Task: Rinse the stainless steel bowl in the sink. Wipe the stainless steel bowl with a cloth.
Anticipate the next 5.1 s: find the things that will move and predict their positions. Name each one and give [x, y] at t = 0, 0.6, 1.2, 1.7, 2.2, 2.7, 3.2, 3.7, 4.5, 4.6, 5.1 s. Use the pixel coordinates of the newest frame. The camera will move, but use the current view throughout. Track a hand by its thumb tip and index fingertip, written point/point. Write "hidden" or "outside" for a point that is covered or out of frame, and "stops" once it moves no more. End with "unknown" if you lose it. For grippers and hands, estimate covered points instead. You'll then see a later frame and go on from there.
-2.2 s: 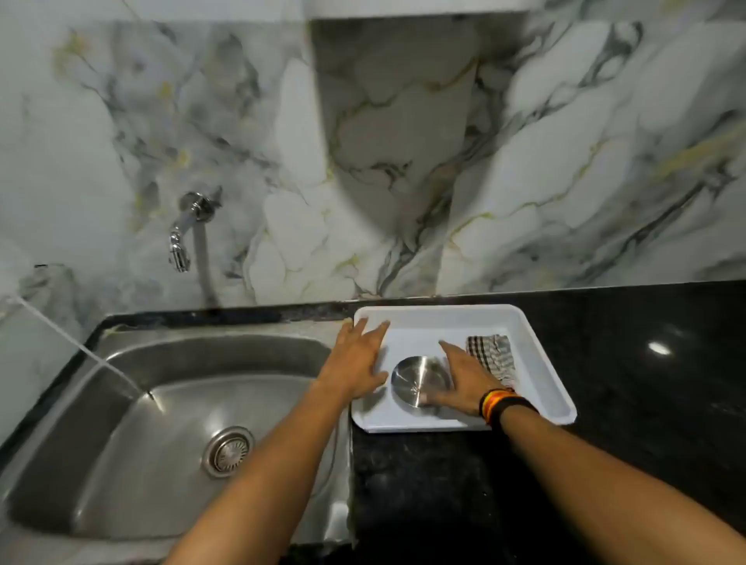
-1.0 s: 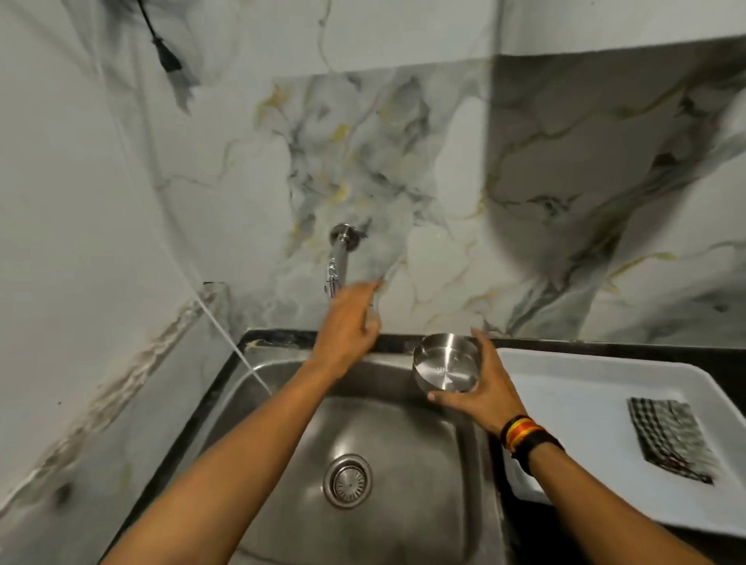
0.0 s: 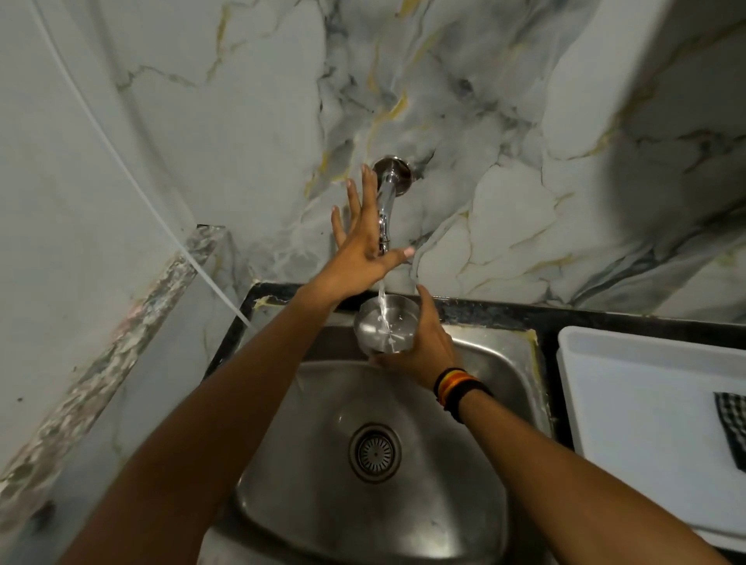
stainless steel bowl: [387, 326] [386, 322] [389, 332] [394, 356] [431, 399] [430, 394] [415, 420] [428, 432] [502, 410] [507, 422] [589, 432]
left hand: [412, 251]/[361, 173] [404, 233]/[379, 184] [403, 238]/[382, 185] [412, 246]/[375, 189] [428, 245]/[405, 187] [432, 258]/[422, 197] [428, 261]/[427, 205] [434, 269]/[425, 223] [466, 355]/[545, 394] [466, 364]/[543, 392] [550, 376]/[612, 406]
right hand: [365, 359]/[416, 281] [367, 358]/[414, 272] [372, 370]/[417, 291] [375, 397]/[420, 319] [408, 429]/[438, 356] [412, 425]/[440, 349] [398, 450]/[414, 385] [411, 467]/[418, 398] [578, 360]/[549, 397] [586, 363]/[567, 402] outside

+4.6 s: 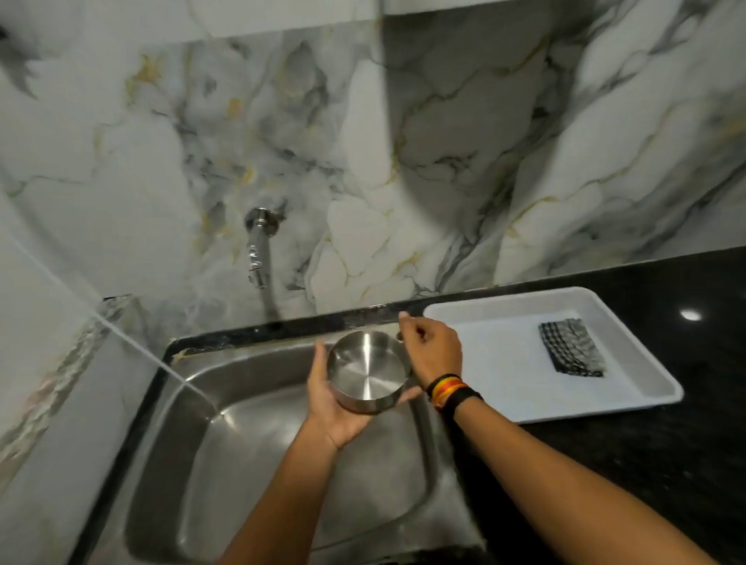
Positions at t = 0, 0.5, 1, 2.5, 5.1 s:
stainless steel bowl: [368, 370] [435, 366] [467, 358] [349, 377] [323, 337]
black and white checkered cloth: [572, 347] [567, 339] [549, 325] [367, 386] [376, 322]
left hand: [329, 336]/[391, 344] [395, 332]/[451, 346] [436, 326]/[487, 339] [330, 346]/[365, 353] [305, 333]/[329, 314]
right hand: [405, 312]/[406, 345] [565, 368]/[574, 348] [587, 310]/[571, 314] [378, 393]/[367, 393] [385, 328]/[372, 288]

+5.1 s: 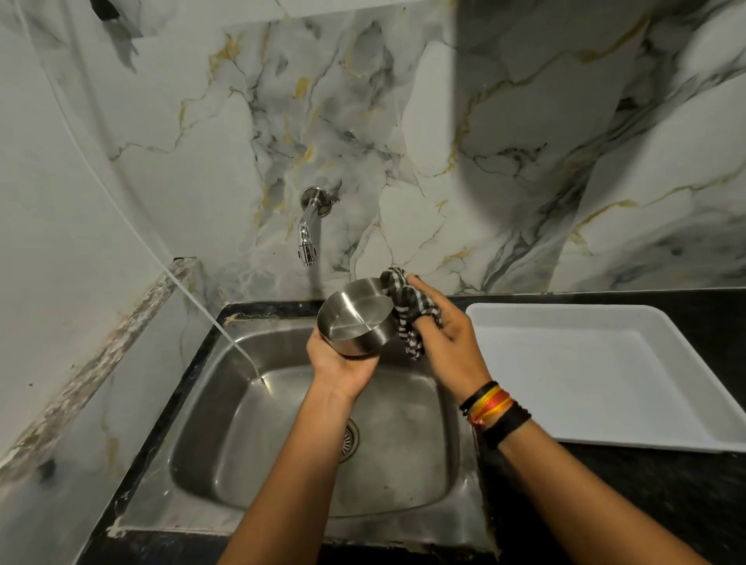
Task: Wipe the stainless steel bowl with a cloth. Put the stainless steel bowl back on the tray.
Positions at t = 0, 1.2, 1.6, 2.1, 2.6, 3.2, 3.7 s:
stainless steel bowl: [357, 317] [379, 361] [377, 353] [392, 371] [430, 374] [502, 380] [561, 364]
black and white checkered cloth: [409, 309] [401, 315] [393, 334] [401, 380] [546, 335] [643, 370] [685, 372]
left hand: [340, 310]/[365, 295] [312, 335]/[388, 336] [322, 328]/[398, 333] [333, 336]/[411, 349] [372, 344]/[429, 352] [451, 355]/[501, 360] [526, 338]/[551, 349]
right hand: [417, 316]/[409, 274] [414, 314]/[392, 307] [394, 352]/[379, 344] [392, 373]/[413, 385] [555, 296]/[543, 313] [654, 390]/[642, 386] [601, 363]/[598, 361]

